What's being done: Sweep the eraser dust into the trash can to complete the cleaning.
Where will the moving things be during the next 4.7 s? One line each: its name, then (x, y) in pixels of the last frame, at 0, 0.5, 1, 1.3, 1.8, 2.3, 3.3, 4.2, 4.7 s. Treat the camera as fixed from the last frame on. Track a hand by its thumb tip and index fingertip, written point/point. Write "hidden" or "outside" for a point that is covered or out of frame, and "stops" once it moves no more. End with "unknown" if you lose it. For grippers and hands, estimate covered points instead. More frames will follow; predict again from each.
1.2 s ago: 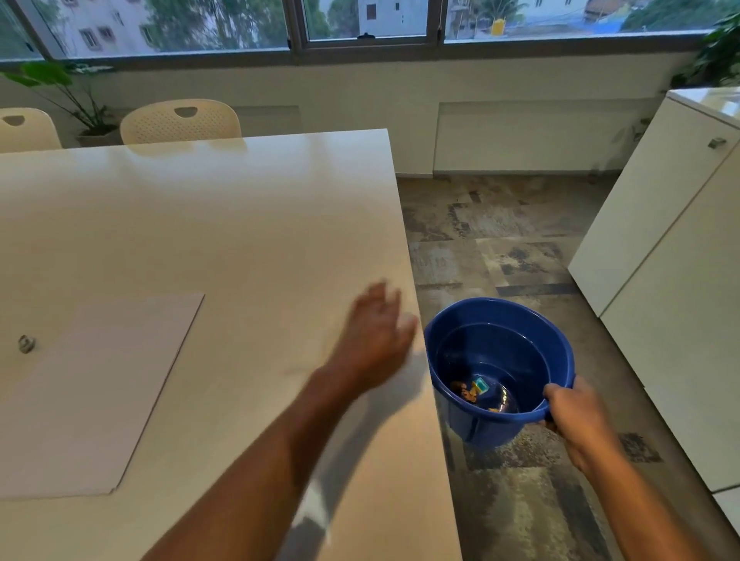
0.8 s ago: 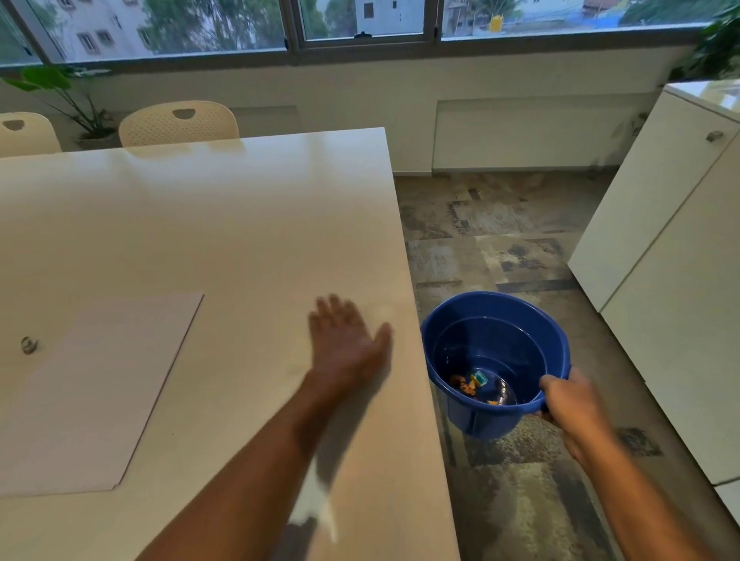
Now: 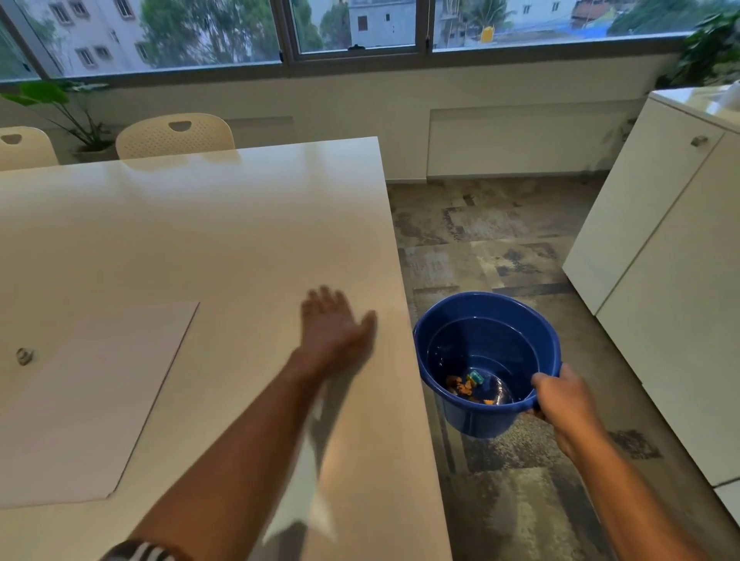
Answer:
blue plastic trash can: (486, 360) (486, 358) (487, 357) (487, 358) (487, 357) (487, 357) (488, 365) (493, 365) (546, 382)
left hand: (370, 314)/(333, 291) (324, 306)/(282, 298) (409, 330)/(388, 302) (400, 326)/(359, 300) (385, 327)/(346, 306) (374, 345)/(339, 323) (328, 357)/(290, 338) (506, 367)/(496, 322) (486, 382)/(489, 373)
right hand: (536, 382)/(535, 368) (538, 381)/(537, 367) (537, 379)/(536, 366) (537, 381)/(537, 367) (538, 379)/(536, 365) (538, 380)/(536, 364) (541, 397)/(537, 380) (549, 396)/(542, 378) (603, 405)/(593, 391)

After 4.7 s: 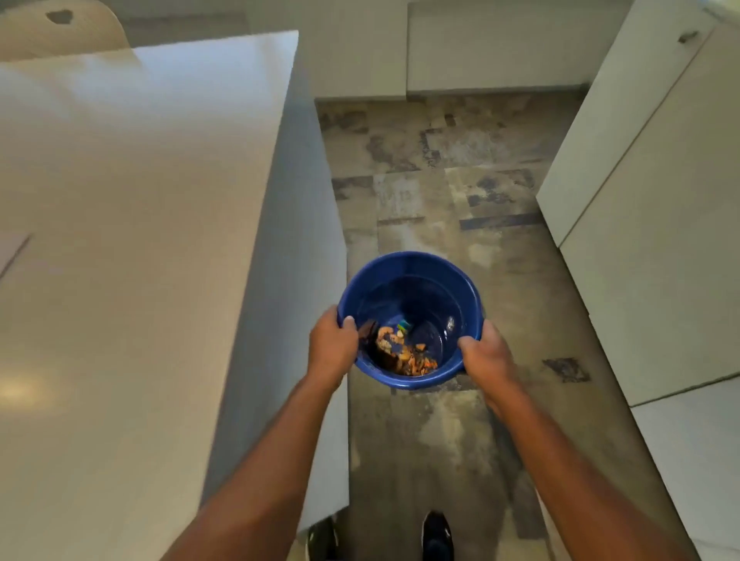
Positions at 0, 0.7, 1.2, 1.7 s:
blue plastic trash can: (410, 319) (395, 390) (384, 409) (386, 406)
left hand: (348, 319)/(355, 310) (363, 397)/(367, 390) (359, 417)/(360, 413) (358, 412)/(351, 407)
right hand: (462, 343)/(457, 329) (425, 397)/(421, 383) (408, 416)/(406, 404) (408, 412)/(414, 400)

